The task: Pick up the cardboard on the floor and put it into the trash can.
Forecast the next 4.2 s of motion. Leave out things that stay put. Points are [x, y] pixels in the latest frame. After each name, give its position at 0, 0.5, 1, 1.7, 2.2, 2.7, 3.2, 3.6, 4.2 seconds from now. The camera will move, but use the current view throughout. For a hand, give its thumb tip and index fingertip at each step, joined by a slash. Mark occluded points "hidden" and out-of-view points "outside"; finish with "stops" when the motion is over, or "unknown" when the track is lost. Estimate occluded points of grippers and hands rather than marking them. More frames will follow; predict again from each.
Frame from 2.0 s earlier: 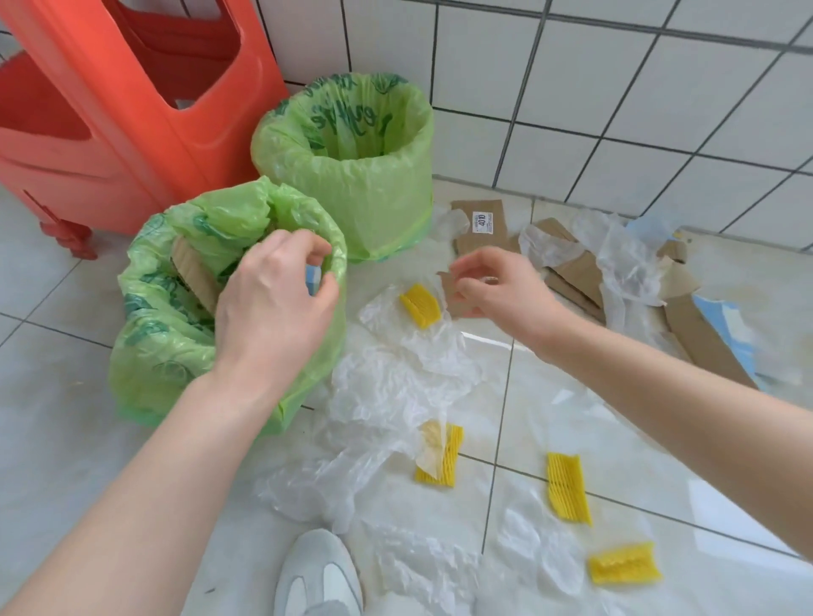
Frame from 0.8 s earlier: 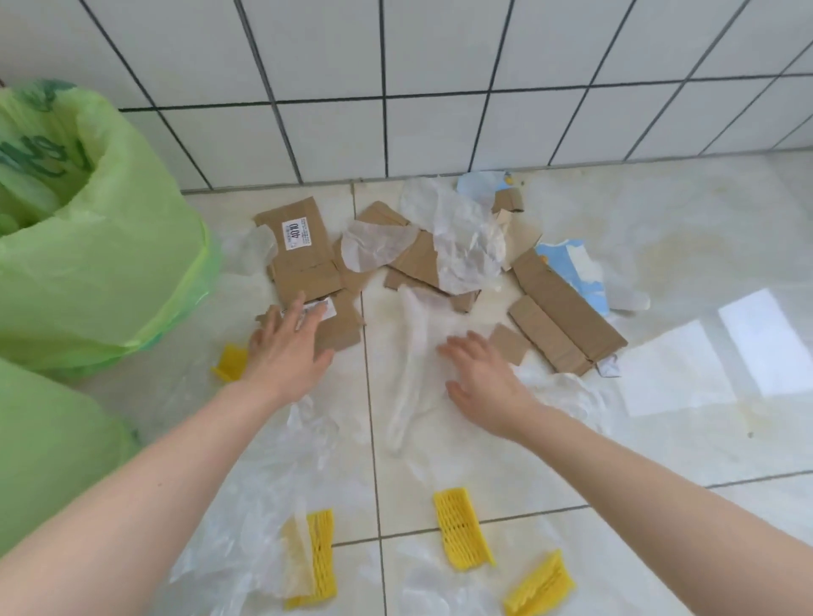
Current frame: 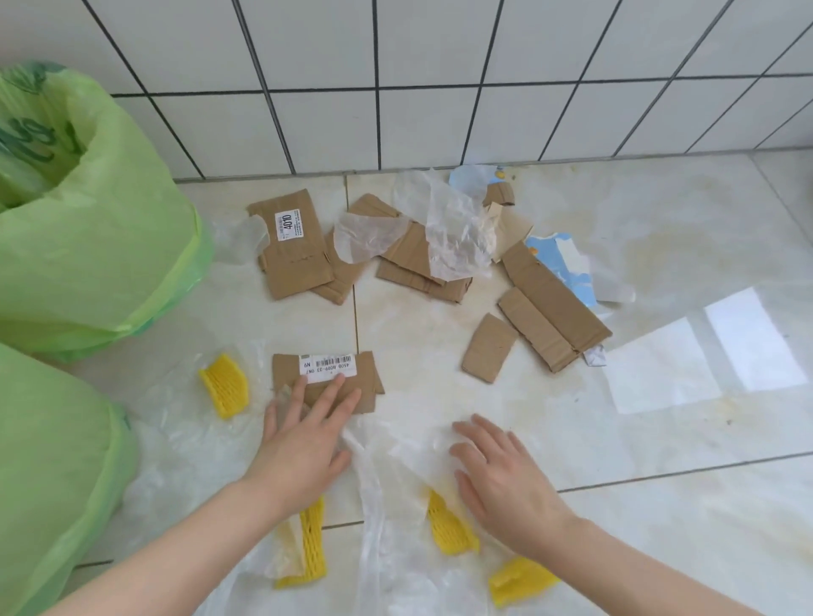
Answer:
cardboard piece with barcode label: [328, 380] [341, 383] [327, 375] [286, 269] [286, 272] [306, 288] [318, 297] [297, 297] [305, 310]
small cardboard rectangle: [489, 348] [477, 356] [452, 364] [367, 274] [385, 261] [340, 233] [345, 248] [345, 245] [370, 255]
cardboard piece with 4010 label: [291, 241] [291, 241] [291, 241] [291, 241] [291, 241] [305, 226] [308, 226] [285, 234] [310, 238]
long cardboard piece: [361, 222] [361, 222] [361, 222] [361, 222] [361, 222] [346, 204] [337, 210] [326, 217] [351, 226]
long clear plastic strip: [371, 495] [367, 474] stops
clear plastic wrapper: [432, 457] [484, 495] stops
small clear plastic piece: [368, 236] [368, 236] [368, 236] [354, 232] [395, 341] stops
crumpled clear plastic bag: [447, 224] [447, 224] [447, 224] [451, 216] [429, 198] stops
left hand: [351, 440]/[356, 384] [338, 401]/[345, 341] [337, 389]/[312, 367] [285, 247]/[286, 261] [279, 246]/[286, 253] [304, 260]/[303, 268] [322, 276]/[316, 272] [297, 276]/[290, 272] [305, 292]/[303, 285]
right hand: [463, 477]/[458, 462] [509, 352]/[466, 321] [455, 366]/[457, 349] [367, 259]/[367, 269] [391, 238]/[397, 254] [349, 223]/[353, 223] [350, 239]/[353, 243] [354, 231]/[357, 237] [380, 243]/[379, 248]

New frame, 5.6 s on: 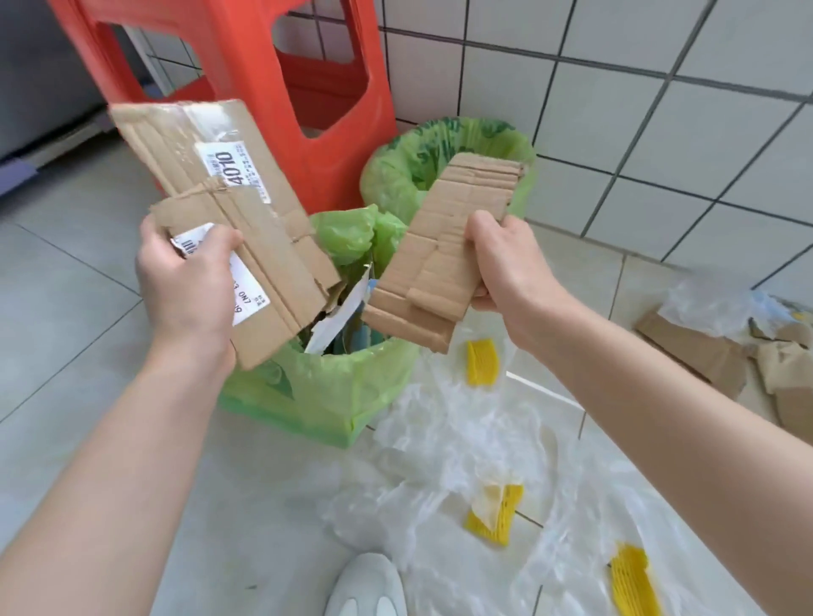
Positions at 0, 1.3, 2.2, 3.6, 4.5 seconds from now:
cardboard piece with barcode label: [241, 279] [299, 257] [342, 274] [389, 297] hidden
small cardboard rectangle: [447, 273] [403, 244] [393, 258] hidden hidden
cardboard piece with 4010 label: [216, 165] [313, 239] [349, 258] [401, 280] hidden
long cardboard piece: [451, 235] [415, 192] [401, 229] [426, 288] hidden
folded L-shaped cardboard: [798, 409] [798, 409] [798, 409] [798, 409] outside
left hand: [234, 229]/[208, 214] [314, 273]/[283, 297] [374, 291]/[343, 249] [626, 459]/[643, 449] [710, 376]/[712, 368]
right hand: [469, 223]/[465, 236] [415, 234]/[417, 225] [424, 207]/[441, 239] [771, 487]/[755, 485] [807, 472]/outside

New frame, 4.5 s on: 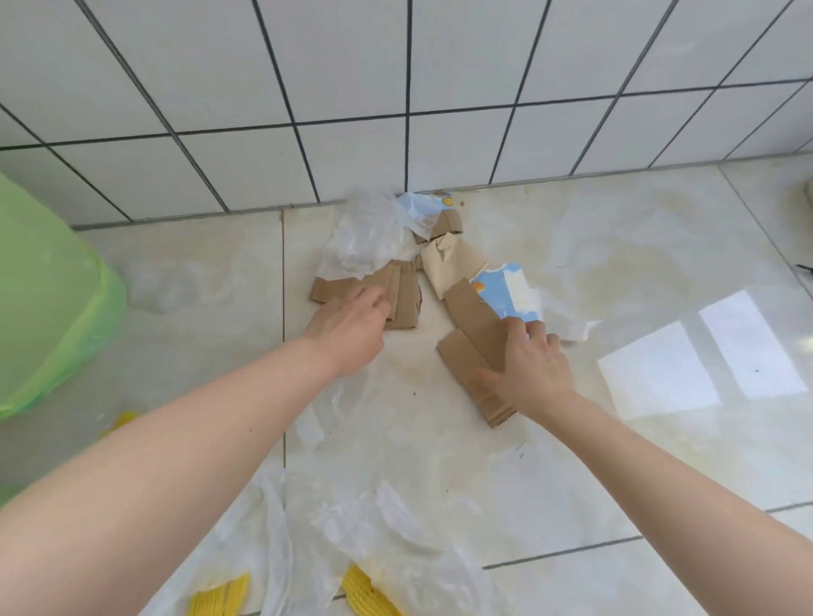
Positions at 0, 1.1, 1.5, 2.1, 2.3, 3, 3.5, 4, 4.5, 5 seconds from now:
stack of corrugated cardboard: [375, 295] [352, 359] [352, 376] [370, 371] [372, 371] [412, 273] [449, 281] [431, 301] [327, 345] [359, 362]
folded L-shaped cardboard: [480, 349] [449, 390] [464, 413] [467, 448] [474, 423] [549, 247] [531, 275] [498, 303] [424, 337] [437, 225]
blue and white carton piece: [508, 292] [508, 292] [508, 292] [508, 292] [508, 292] [508, 292] [483, 295] [455, 299] [425, 303] [443, 276]
crumpled tan paper: [450, 262] [450, 262] [450, 262] [450, 262] [450, 262] [472, 264] [489, 265] [468, 283] [374, 326] [406, 342]
left hand: [372, 325]/[380, 308] [349, 400]/[316, 317] [374, 388]/[347, 333] [369, 382]/[352, 336] [371, 379]/[353, 344] [418, 267]/[416, 254] [461, 264]/[453, 259] [437, 291]/[422, 289] [327, 331]/[319, 316] [353, 343]/[347, 321]
right hand: [475, 369]/[509, 328] [481, 387]/[480, 381] [504, 412]/[511, 413] [501, 449]/[499, 430] [504, 434]/[501, 411] [533, 290]/[532, 282] [515, 307]/[520, 302] [489, 338]/[494, 322] [450, 363]/[460, 338] [473, 230]/[486, 219]

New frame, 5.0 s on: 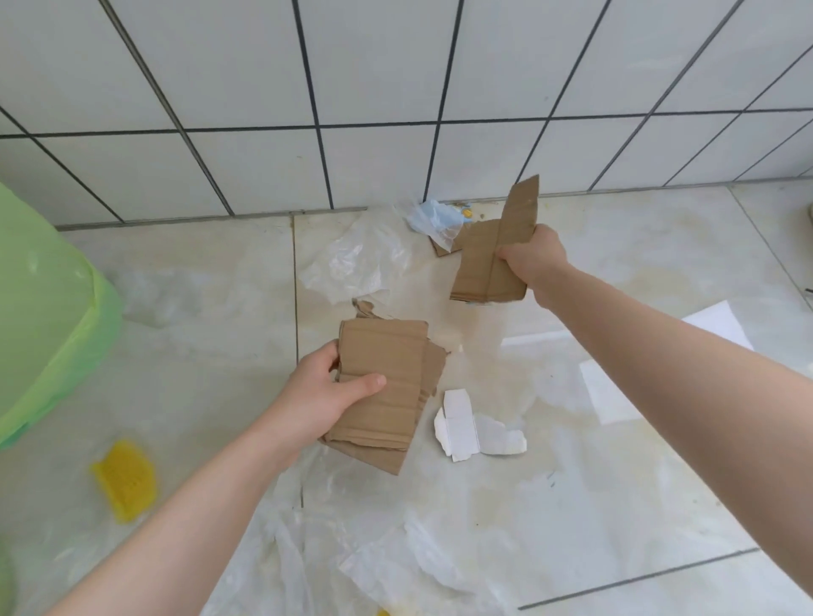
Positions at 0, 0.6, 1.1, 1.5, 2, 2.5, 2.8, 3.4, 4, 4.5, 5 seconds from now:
stack of corrugated cardboard: [384, 387] [424, 414] [438, 483] [477, 488] [513, 471] [504, 475] [493, 472] [455, 431] [424, 396] [386, 370] [353, 352]
folded L-shaped cardboard: [495, 251] [502, 299] [504, 324] [490, 341] [491, 376] [491, 364] [490, 320] [438, 288] [453, 256] [454, 284] [455, 286]
blue and white carton piece: [473, 295] [484, 267] [466, 303] [455, 361] [456, 361] [477, 388] hidden hidden hidden hidden hidden
crumpled tan paper: [434, 366] [473, 396] [494, 483] hidden hidden hidden hidden hidden hidden hidden hidden
small cardboard scrap: [447, 244] [447, 244] [447, 244] [449, 283] [452, 329] hidden hidden hidden hidden hidden hidden
small blue carton scrap: [441, 218] [441, 218] [441, 218] [441, 218] [441, 218] [441, 218] [441, 218] [441, 218] [435, 210] [438, 241] [417, 284]
left hand: [385, 371]/[378, 346] [426, 396]/[415, 372] [450, 472]/[442, 436] [492, 488]/[478, 447] [506, 469]/[495, 424] [497, 470]/[483, 424] [490, 474]/[470, 420] [461, 437]/[443, 382] [432, 393]/[410, 349] [392, 367]/[374, 341] [360, 346]/[341, 330]
right hand: [501, 247]/[513, 235] [514, 292]/[520, 282] [518, 323]/[511, 275] [510, 315]/[484, 322] [502, 359]/[471, 327] [513, 349]/[494, 314] [490, 315]/[491, 293] [435, 287]/[443, 268] [446, 252]/[459, 229] [445, 275]/[455, 255] [451, 288]/[459, 263]

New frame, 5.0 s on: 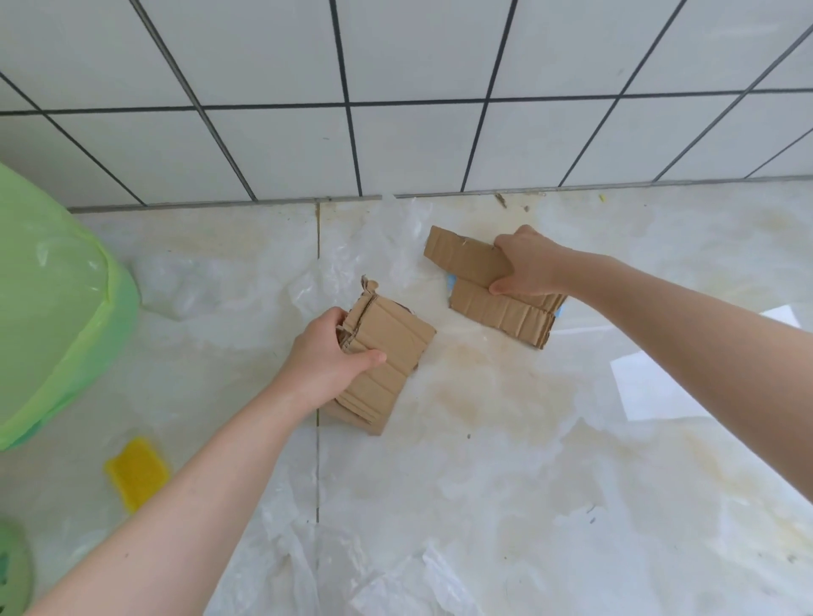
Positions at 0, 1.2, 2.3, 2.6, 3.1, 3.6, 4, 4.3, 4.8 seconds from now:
stack of corrugated cardboard: [379, 359] [321, 398] [222, 529] outside outside hidden outside outside outside
folded L-shaped cardboard: [493, 287] [473, 432] [472, 453] [417, 472] outside outside outside outside outside
blue and white carton piece: hidden [425, 442] hidden hidden hidden outside outside outside outside
left hand: [386, 353]/[367, 333] [320, 394]/[304, 370] [203, 561]/[177, 516] outside unknown
right hand: [488, 290]/[499, 262] [480, 433]/[471, 403] [481, 443]/[468, 413] [433, 469]/[426, 432] outside unknown

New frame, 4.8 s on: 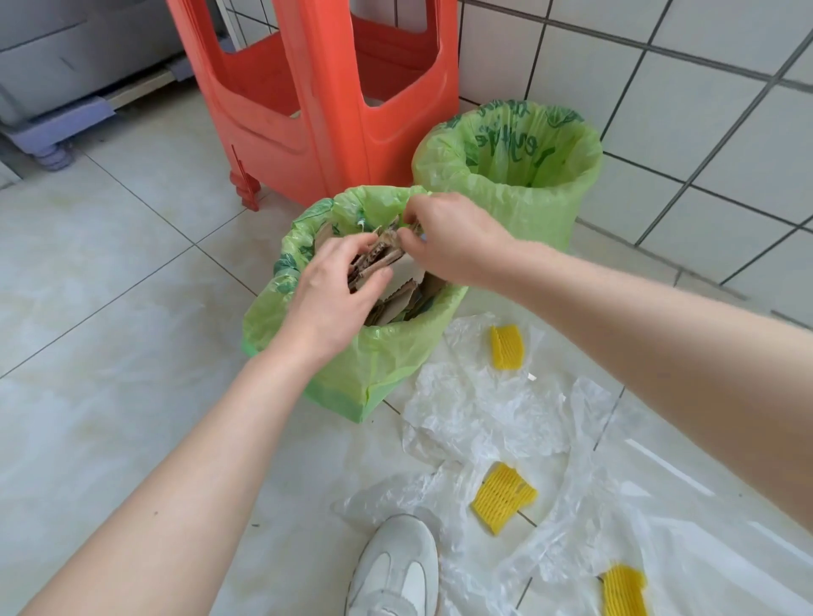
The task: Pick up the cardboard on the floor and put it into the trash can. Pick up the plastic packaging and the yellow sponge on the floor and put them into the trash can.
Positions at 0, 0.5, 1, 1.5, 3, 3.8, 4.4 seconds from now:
stack of corrugated cardboard: [368, 258] [380, 263] [352, 269] stops
yellow foam net: [503, 497] [503, 497] [503, 497] [503, 497] [503, 497] [503, 497] [515, 510]
crumpled clear plastic film: [400, 498] [400, 498] [400, 498] [400, 498] [419, 493] [433, 489] [502, 540]
left hand: [385, 264]/[377, 234] [397, 287]/[398, 242] [531, 486]/[551, 463] outside [502, 569]/[514, 559] [436, 560]/[457, 542] [497, 585]/[509, 563]
right hand: [399, 224]/[413, 221] [476, 249]/[475, 234] [604, 514]/[591, 479] outside outside outside outside

